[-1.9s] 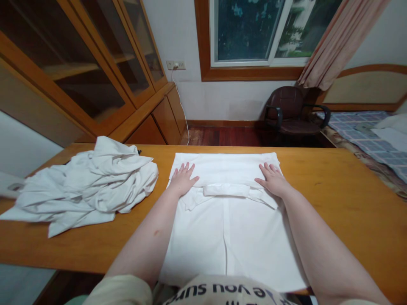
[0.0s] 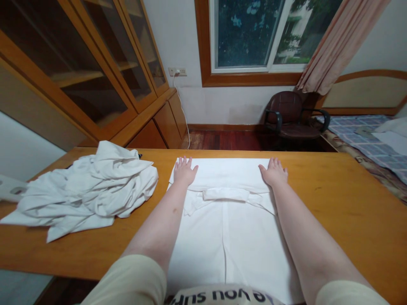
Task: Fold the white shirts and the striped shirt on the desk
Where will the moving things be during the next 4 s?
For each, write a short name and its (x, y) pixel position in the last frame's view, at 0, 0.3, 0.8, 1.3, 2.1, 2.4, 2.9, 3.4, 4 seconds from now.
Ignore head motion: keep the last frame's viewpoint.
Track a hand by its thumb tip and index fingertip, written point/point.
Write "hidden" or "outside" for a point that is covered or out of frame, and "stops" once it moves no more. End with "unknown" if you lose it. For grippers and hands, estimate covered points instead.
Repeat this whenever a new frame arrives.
left hand: (196, 166)/(189, 157) (192, 164)/(180, 157) (219, 177)/(216, 167) (206, 179)/(205, 169) (212, 194)/(210, 195) (211, 193)/(206, 195) (215, 198)/(215, 196) (217, 200)/(216, 200) (221, 203)/(225, 197)
right hand: (260, 164)/(272, 158) (262, 164)/(272, 158) (238, 172)/(239, 164) (243, 182)/(245, 172) (246, 193)/(244, 195) (241, 196)/(241, 193) (245, 192)/(245, 193) (238, 200)/(238, 202) (237, 204)/(232, 191)

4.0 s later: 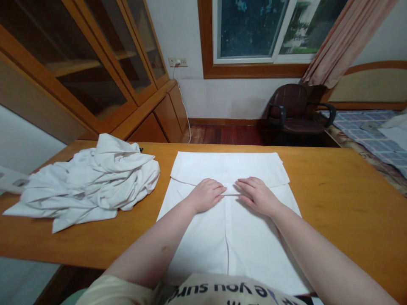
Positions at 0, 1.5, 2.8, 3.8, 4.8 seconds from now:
white button-up shirt: (230, 213) (232, 204) (233, 189) (233, 204) (232, 206)
left hand: (223, 198)/(227, 191) (190, 154)/(193, 147) (167, 152)/(173, 148) (157, 212)/(159, 209) (165, 208)/(162, 211)
right hand: (240, 199)/(234, 185) (266, 155)/(265, 152) (300, 150)/(299, 150) (315, 222)/(315, 216) (305, 216)/(305, 221)

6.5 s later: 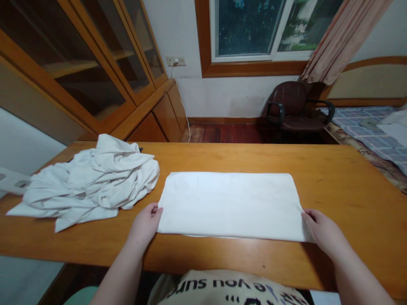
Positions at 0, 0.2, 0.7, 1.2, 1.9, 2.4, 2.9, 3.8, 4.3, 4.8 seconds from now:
left hand: (162, 208)/(162, 208) (160, 208)/(161, 209) (161, 202)/(158, 195) (225, 191)/(228, 178) (199, 180)/(195, 169) (188, 177)/(183, 168) (221, 200)/(221, 186) (173, 207)/(172, 193) (214, 205)/(216, 190) (212, 199)/(209, 182)
right hand: (302, 212)/(300, 215) (304, 210)/(303, 219) (300, 205)/(307, 207) (228, 191)/(225, 178) (250, 185)/(257, 172) (270, 186)/(277, 175) (226, 207)/(223, 192) (278, 213)/(279, 196) (239, 211)/(237, 194) (254, 192)/(254, 179)

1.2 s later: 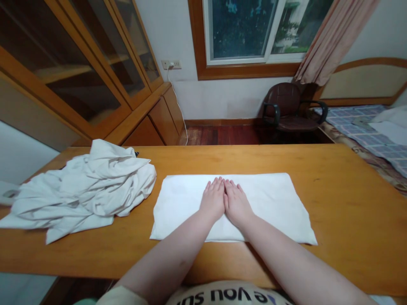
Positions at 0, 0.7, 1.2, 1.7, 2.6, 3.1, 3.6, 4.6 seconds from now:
left hand: (223, 193)/(226, 180) (197, 183)/(192, 172) (185, 181)/(180, 171) (220, 203)/(219, 188) (170, 211)/(170, 197) (213, 208)/(214, 192) (211, 201)/(206, 184) (211, 183)/(210, 172)
right hand: (226, 194)/(223, 180) (248, 186)/(254, 173) (268, 187)/(275, 175) (225, 210)/(222, 195) (276, 213)/(277, 196) (238, 213)/(235, 196) (252, 193)/(252, 180) (239, 184)/(239, 173)

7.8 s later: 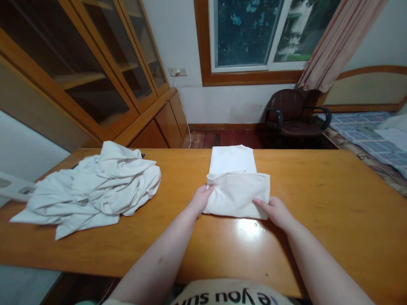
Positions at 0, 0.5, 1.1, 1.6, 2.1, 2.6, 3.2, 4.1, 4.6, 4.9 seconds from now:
left hand: (217, 185)/(219, 186) (211, 186)/(210, 189) (211, 176)/(210, 180) (213, 181)/(210, 178) (210, 184)/(206, 173) (229, 197)/(227, 181) (240, 203)/(238, 184) (219, 183)/(217, 172) (238, 207)/(240, 190) (210, 196)/(209, 183)
right hand: (254, 200)/(249, 201) (257, 195)/(256, 201) (252, 179)/(254, 188) (258, 177)/(257, 186) (255, 177)/(257, 184) (255, 177)/(257, 184) (258, 176)/(258, 181) (246, 181)/(248, 172) unknown

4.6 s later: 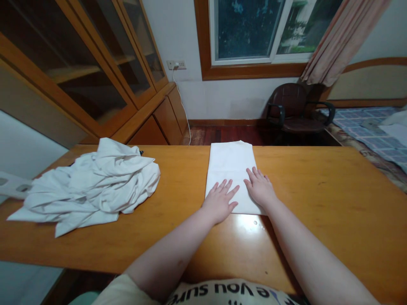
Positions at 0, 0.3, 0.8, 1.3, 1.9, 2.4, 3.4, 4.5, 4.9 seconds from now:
white button-up shirt: (234, 178) (234, 177) (233, 177) (233, 177) (233, 177) (232, 178) (233, 178) (232, 193) (233, 195)
left hand: (238, 205)/(240, 188) (210, 194)/(208, 181) (205, 204)/(205, 205) (207, 211)/(208, 195) (209, 204)/(210, 191) (209, 204)/(212, 191) (243, 203)/(242, 185) (213, 219)/(211, 193) (207, 238)/(223, 226)

